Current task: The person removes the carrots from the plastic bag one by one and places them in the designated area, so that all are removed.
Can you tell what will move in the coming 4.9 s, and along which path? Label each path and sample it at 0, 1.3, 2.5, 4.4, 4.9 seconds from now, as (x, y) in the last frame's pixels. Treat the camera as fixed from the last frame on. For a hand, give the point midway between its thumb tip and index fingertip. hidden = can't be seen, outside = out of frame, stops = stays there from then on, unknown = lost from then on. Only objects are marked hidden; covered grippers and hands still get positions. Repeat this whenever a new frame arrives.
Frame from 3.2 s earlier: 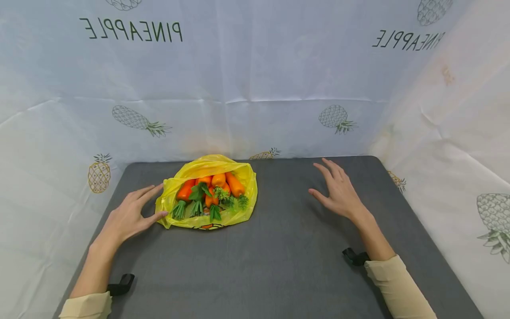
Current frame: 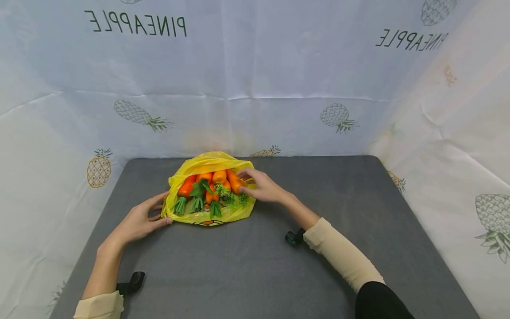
orange carrot with green top: (235, 181) (236, 181) (238, 180) (257, 180) (267, 175)
right hand: (236, 183) (230, 185) (234, 183) (262, 179) (273, 174)

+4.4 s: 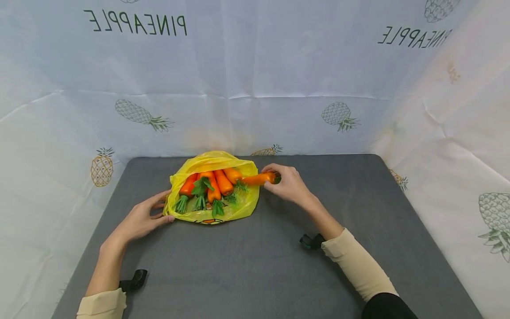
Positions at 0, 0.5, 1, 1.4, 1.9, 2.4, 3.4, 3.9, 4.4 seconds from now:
orange carrot with green top: (257, 179) (268, 174) (276, 166) (285, 161) (290, 162) (288, 162) (277, 168) stops
right hand: (263, 179) (274, 174) (285, 166) (294, 161) (297, 163) (292, 164) (280, 175) stops

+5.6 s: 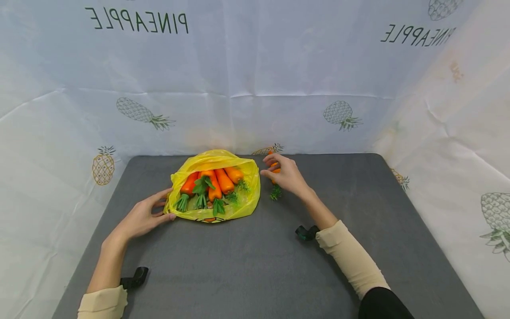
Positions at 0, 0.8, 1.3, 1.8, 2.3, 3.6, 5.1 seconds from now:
right hand: (262, 168) (245, 171) (235, 175) (233, 178) (231, 179) (231, 178) (250, 177)

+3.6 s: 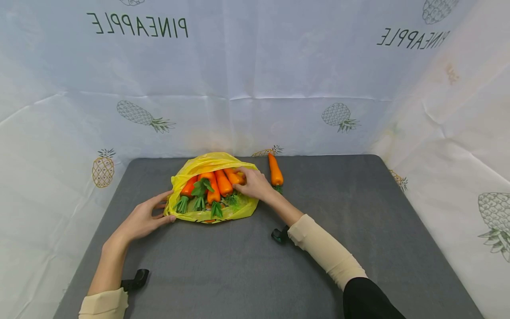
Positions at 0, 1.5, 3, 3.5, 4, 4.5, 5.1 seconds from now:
orange carrot with green top: (234, 175) (242, 177) (267, 157) (283, 154) (288, 157) (289, 163) (289, 166)
right hand: (231, 180) (250, 179) (276, 161) (291, 158) (294, 161) (296, 166) (296, 170)

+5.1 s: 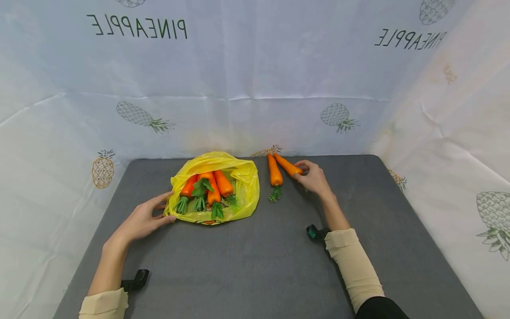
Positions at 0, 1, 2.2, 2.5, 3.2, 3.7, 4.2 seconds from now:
right hand: (295, 170) (293, 173) (291, 169) (287, 166) (269, 165) (256, 170) (240, 175)

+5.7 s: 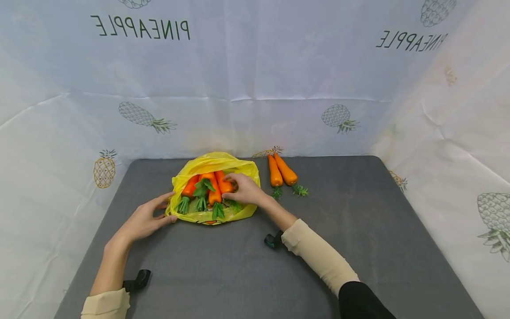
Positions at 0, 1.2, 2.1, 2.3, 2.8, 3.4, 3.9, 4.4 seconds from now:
deep orange carrot with green top: (224, 183) (226, 184) (230, 185) (232, 184) (239, 180) (246, 180) (256, 170) (274, 161)
right hand: (220, 190) (223, 190) (230, 190) (234, 189) (241, 185) (251, 185) (262, 177) (280, 167)

